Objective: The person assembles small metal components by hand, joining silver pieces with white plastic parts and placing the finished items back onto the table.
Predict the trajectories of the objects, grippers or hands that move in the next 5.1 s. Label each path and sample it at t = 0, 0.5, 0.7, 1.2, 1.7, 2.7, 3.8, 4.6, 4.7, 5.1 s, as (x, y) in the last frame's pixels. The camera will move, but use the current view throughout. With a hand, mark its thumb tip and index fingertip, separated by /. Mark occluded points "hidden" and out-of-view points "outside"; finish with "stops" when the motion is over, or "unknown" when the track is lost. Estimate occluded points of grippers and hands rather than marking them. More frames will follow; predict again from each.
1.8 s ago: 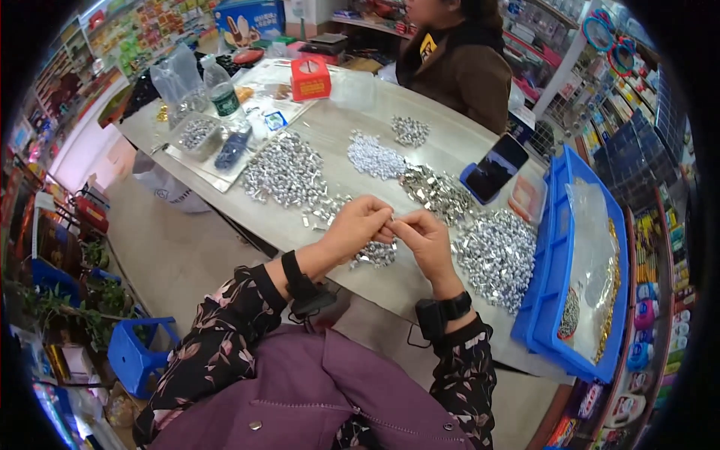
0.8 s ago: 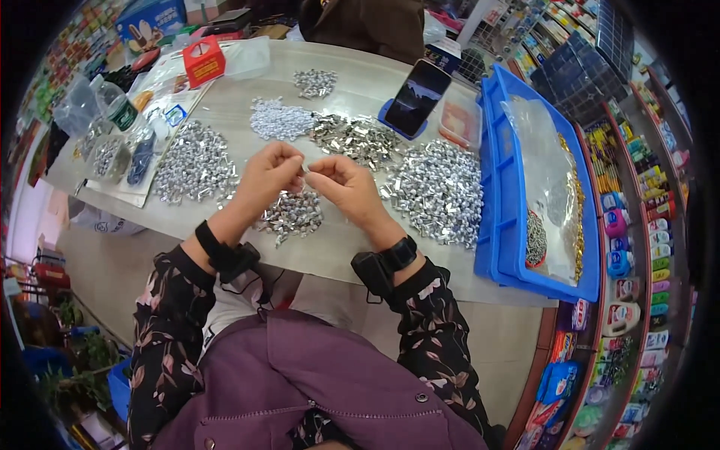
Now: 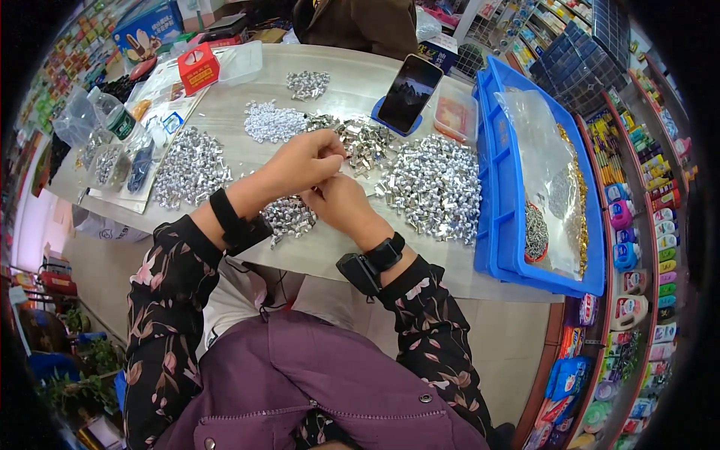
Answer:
small silver metal piece: hidden hidden hidden hidden hidden hidden hidden (334, 170) (329, 173) (316, 181)
left hand: (342, 162)/(342, 159) (352, 137)/(353, 138) (298, 134)/(300, 132) (290, 142)/(291, 137) (285, 144)/(286, 141) (286, 158)/(293, 161) (305, 189)/(299, 181) (283, 150)/(279, 146) (283, 146)/(278, 146) (285, 175)/(287, 177)
right hand: (303, 196)/(310, 177) (312, 185)/(316, 175) (358, 161)/(362, 157) (352, 177)/(357, 174) (344, 176)/(346, 173) (314, 179)/(310, 174) (306, 194)/(302, 188) (337, 175)/(341, 168) (334, 175)/(338, 169) (318, 172)/(316, 171)

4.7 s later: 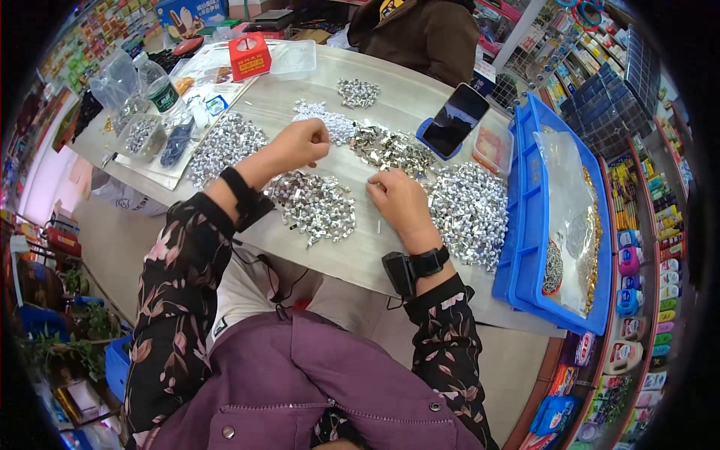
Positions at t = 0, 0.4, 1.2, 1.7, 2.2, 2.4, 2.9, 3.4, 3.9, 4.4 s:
small silver metal piece: (370, 183) (360, 189) (343, 190) (336, 193) hidden hidden hidden hidden hidden hidden
small silver metal piece: hidden hidden hidden hidden (382, 184) (377, 186) (371, 184) (348, 190) (338, 192) hidden
left hand: (330, 150)/(325, 149) (332, 179)/(333, 181) (338, 182)/(338, 184) (343, 169)/(335, 166) (336, 144)/(336, 143) (336, 147)/(335, 146) (336, 160)/(333, 163) (334, 182)/(342, 184) (336, 193)/(335, 191) (329, 184)/(323, 182)
right hand: (374, 186)/(379, 181) (364, 182)/(361, 180) (350, 195)/(349, 189) (346, 202)/(346, 198) (392, 184)/(396, 180) (383, 188)/(387, 185) (374, 186)/(379, 183) (356, 196)/(352, 191) (346, 202)/(345, 196) (339, 212)/(338, 207)

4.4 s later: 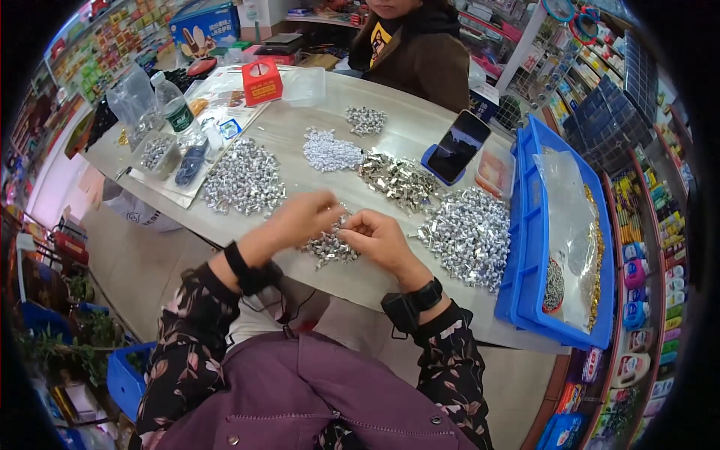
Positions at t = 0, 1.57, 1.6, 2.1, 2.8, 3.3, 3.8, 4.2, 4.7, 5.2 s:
small silver metal piece: hidden hidden hidden (375, 194) (358, 205) (345, 212) (344, 214) (344, 215) (345, 221) hidden
left hand: (339, 209)/(334, 207) (332, 201)/(339, 203) (333, 204)/(340, 206) (347, 205)/(351, 208) (347, 206)/(352, 211) (335, 207)/(340, 207) (336, 209)/(341, 208) (340, 212)/(341, 211) (343, 228)/(337, 218) (322, 203)/(316, 202)
right hand: (348, 236)/(347, 231) (384, 202)/(388, 198) (384, 200)/(389, 197) (383, 200)/(381, 197) (365, 212)/(363, 205) (352, 220)/(353, 214) (350, 225)/(350, 218) (351, 223)/(350, 214) (349, 228)/(348, 223) (373, 202)/(373, 192)

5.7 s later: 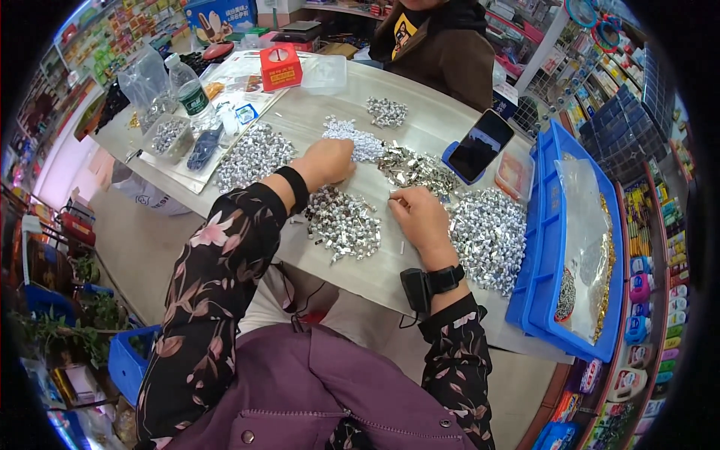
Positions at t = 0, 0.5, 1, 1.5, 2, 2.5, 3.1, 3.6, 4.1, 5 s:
small silver metal piece: hidden (388, 193) (359, 206) (360, 207) (369, 214) hidden hidden hidden hidden hidden
left hand: (351, 162)/(345, 155) (344, 159)/(344, 156) (350, 199)/(355, 202) (358, 207)/(357, 205) (367, 214)/(356, 210) (336, 177)/(332, 174) (368, 161)/(366, 160) (357, 149)/(353, 151) (333, 192)/(334, 194) (359, 202)/(360, 206)
right hand: (394, 202)/(399, 197) (393, 198)/(397, 197) (366, 225)/(363, 217) (366, 219)/(364, 211) (365, 220)/(367, 211) (384, 203)/(388, 187) (387, 197)/(392, 191) (392, 193)/(394, 189) (390, 199)/(392, 195) (365, 223)/(364, 216)

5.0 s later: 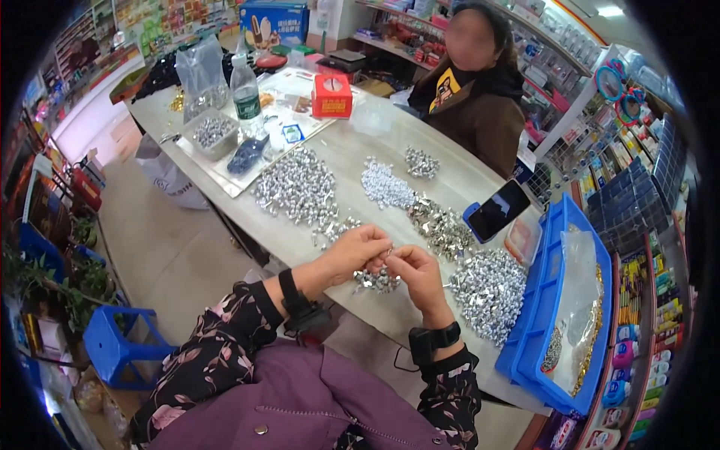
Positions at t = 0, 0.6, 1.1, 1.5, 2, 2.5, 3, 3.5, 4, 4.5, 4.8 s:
left hand: (390, 241)/(388, 244) (383, 237)/(383, 238) (382, 247)/(381, 250) (390, 242)/(390, 247) (386, 245)/(384, 249) (391, 242)/(389, 246) (390, 238)/(391, 243) (386, 241)/(385, 242) (393, 256)/(385, 243) (390, 251)/(383, 246) (384, 239)/(385, 241)

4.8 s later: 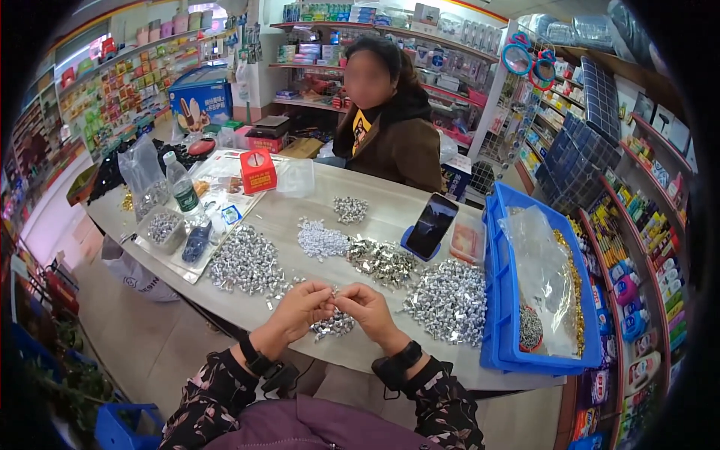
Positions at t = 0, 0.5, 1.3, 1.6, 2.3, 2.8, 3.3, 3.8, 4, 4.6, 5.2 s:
small silver metal piece: hidden hidden hidden hidden hidden (368, 280) (353, 281) (347, 292) (336, 295) (330, 299) (339, 292)
small white plastic part: hidden hidden hidden hidden hidden hidden (323, 282) (331, 289) (332, 293) hidden hidden
left hand: (326, 290)/(329, 292) (318, 295)/(318, 297) (329, 279)/(331, 280) (341, 286)/(341, 287) (324, 257)/(321, 254) (317, 264)/(317, 262) (316, 277)/(320, 277) (325, 289)/(329, 289) (328, 291)/(332, 291) (324, 296)/(327, 295) (329, 292)/(333, 290)
right hand: (340, 301)/(338, 296) (330, 304)/(330, 303) (373, 282)/(375, 276) (372, 286)/(374, 280) (374, 286)/(376, 283) (371, 288)/(374, 287) (364, 287)/(366, 282) (357, 291)/(353, 287) (342, 304)/(338, 300) (336, 306)/(335, 301) (346, 300)/(346, 297)

